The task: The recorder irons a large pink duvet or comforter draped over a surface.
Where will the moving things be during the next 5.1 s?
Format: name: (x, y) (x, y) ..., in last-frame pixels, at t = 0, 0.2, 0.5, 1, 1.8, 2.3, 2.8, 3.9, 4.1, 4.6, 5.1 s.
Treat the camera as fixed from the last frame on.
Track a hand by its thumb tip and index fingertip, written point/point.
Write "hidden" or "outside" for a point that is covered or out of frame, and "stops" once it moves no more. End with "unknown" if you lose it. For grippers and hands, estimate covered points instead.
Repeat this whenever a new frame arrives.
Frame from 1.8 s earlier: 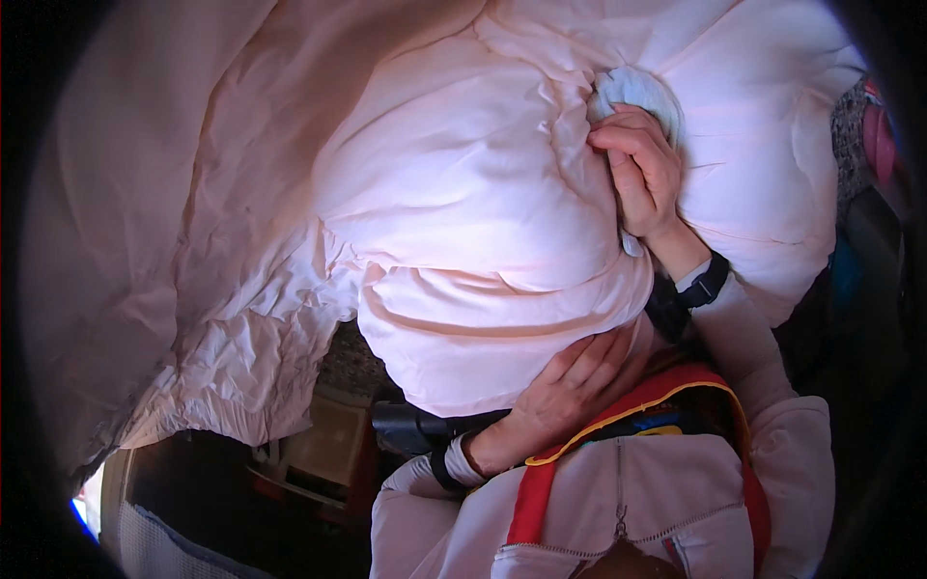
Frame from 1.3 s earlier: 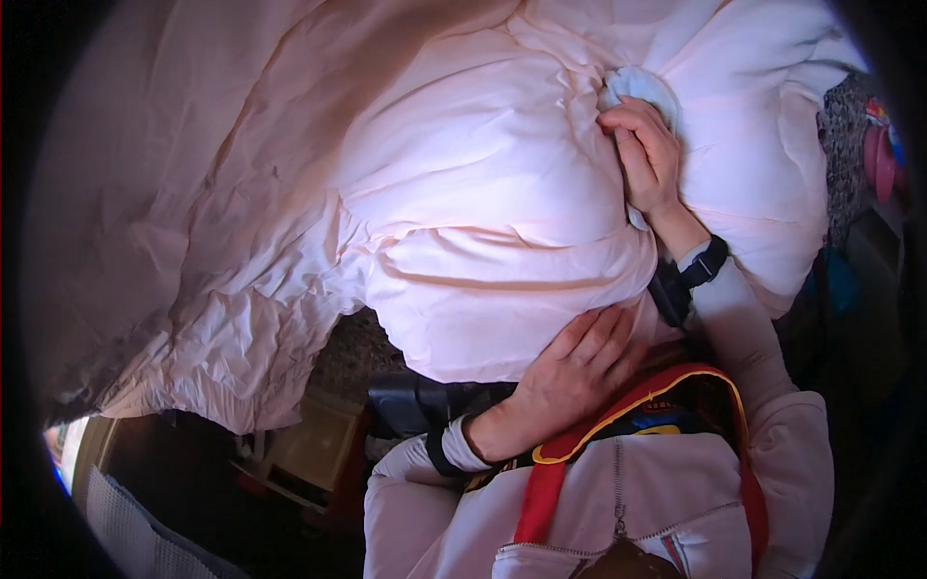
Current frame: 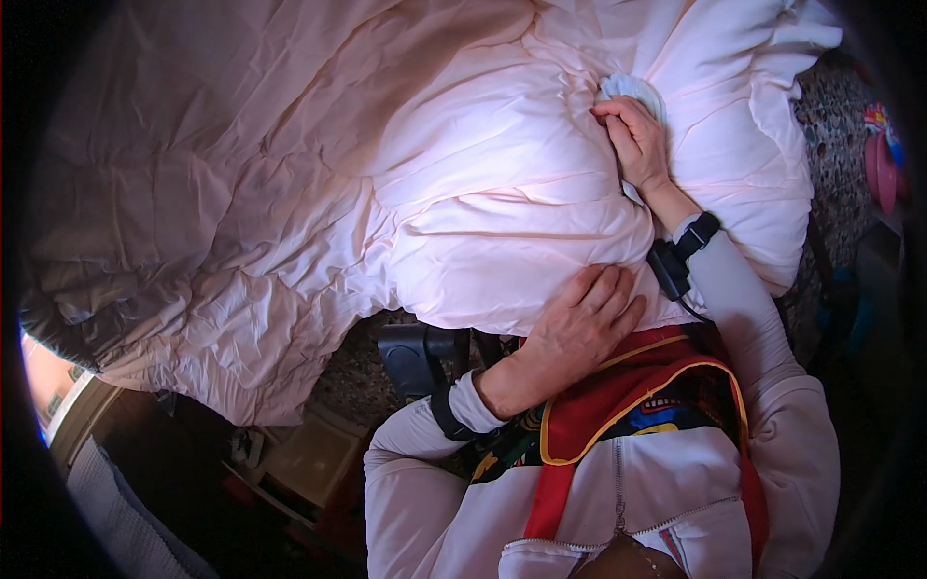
left hand: (614, 333)/(638, 296) (614, 335)/(638, 296) (615, 338)/(638, 301) (616, 350)/(644, 311) (614, 345)/(640, 307) (614, 344)/(637, 306) (614, 349)/(642, 314) (615, 343)/(642, 301) (616, 332)/(645, 292) (615, 334)/(652, 294) (617, 341)/(645, 298)

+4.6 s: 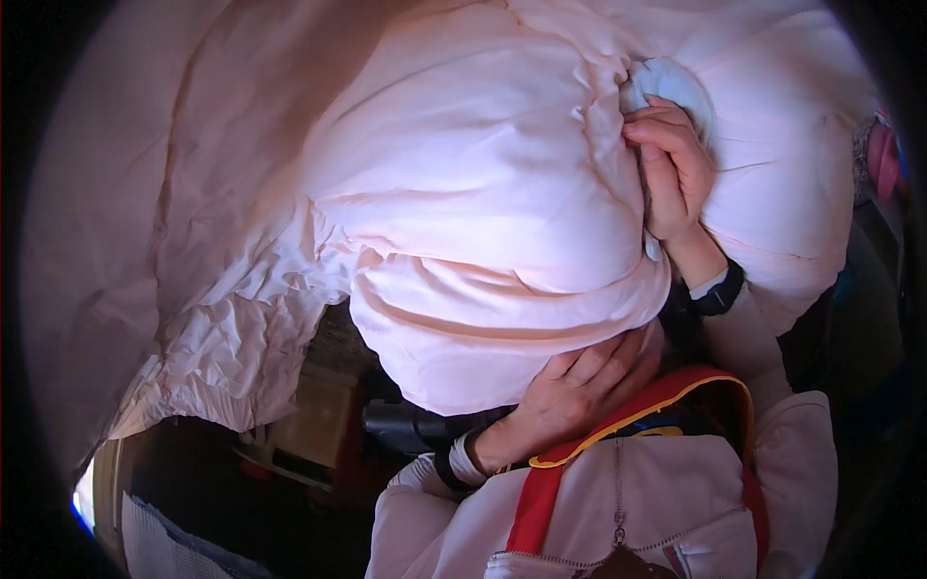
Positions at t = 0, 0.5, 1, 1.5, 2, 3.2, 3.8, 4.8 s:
left hand: (609, 380)/(654, 347) (611, 383)/(645, 346) (612, 369)/(643, 337) (616, 353)/(643, 324) (617, 342)/(643, 320) (620, 341)/(645, 322) (620, 350)/(642, 328) (614, 363)/(641, 333)
right hand: (646, 143)/(627, 133) (639, 126)/(620, 116) (637, 114)/(616, 104) (627, 105)/(610, 94) (629, 99)/(609, 87) (633, 100)/(613, 85) (632, 97)/(614, 86) (633, 104)/(616, 94)

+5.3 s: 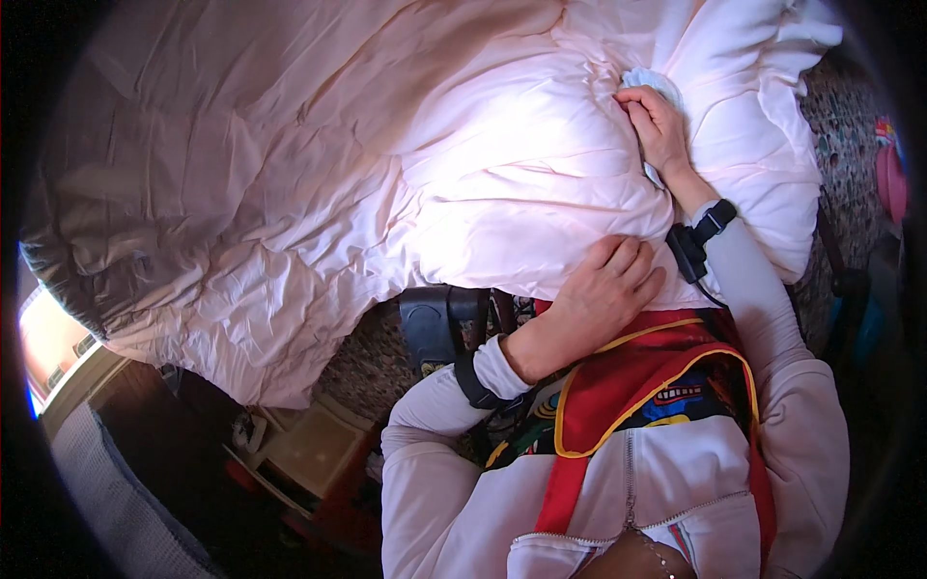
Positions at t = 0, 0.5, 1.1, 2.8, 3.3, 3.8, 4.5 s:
left hand: (637, 301)/(657, 269) (639, 301)/(657, 270) (637, 303)/(656, 270) (634, 318)/(658, 280) (635, 323)/(659, 286) (635, 306)/(659, 278) (637, 312)/(661, 274)

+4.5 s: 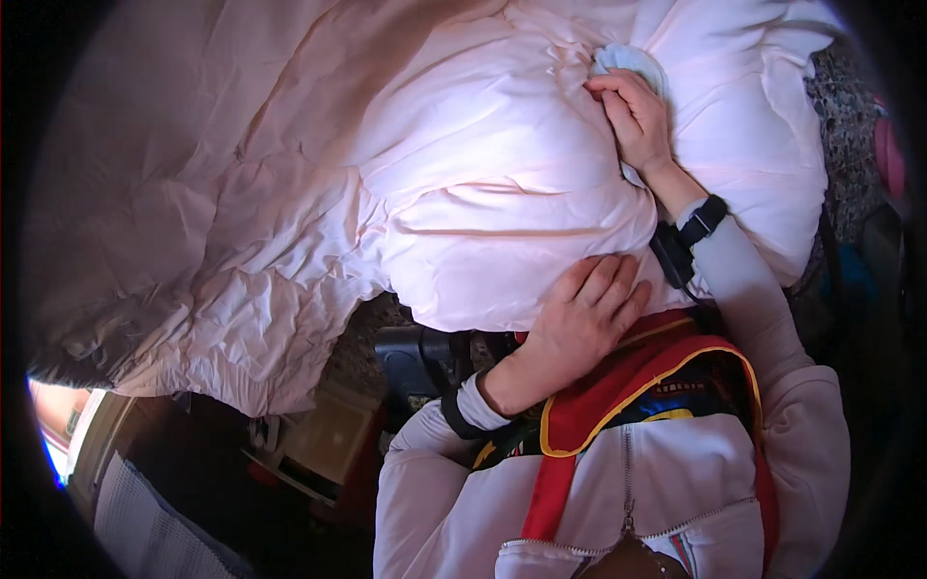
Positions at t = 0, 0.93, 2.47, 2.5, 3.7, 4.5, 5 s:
left hand: (618, 323)/(644, 284) (623, 299)/(644, 271) stops

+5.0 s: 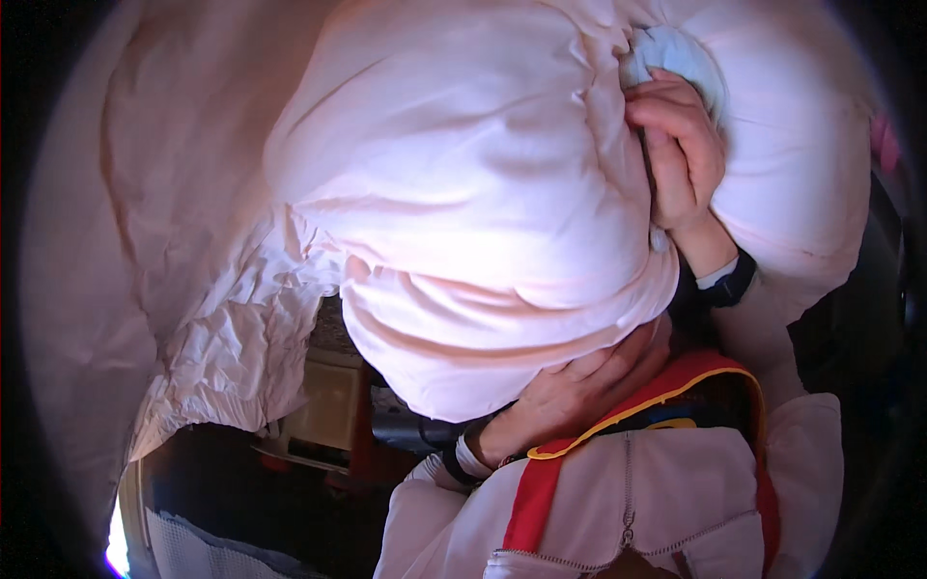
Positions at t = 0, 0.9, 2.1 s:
light blue cloth: (674, 58) (678, 49) (691, 128)
left hand: (620, 364)/(654, 332) (620, 358)/(654, 325) (630, 337)/(647, 317)
right hand: (650, 121)/(627, 109) (633, 83)/(611, 70) (646, 173)/(634, 159)

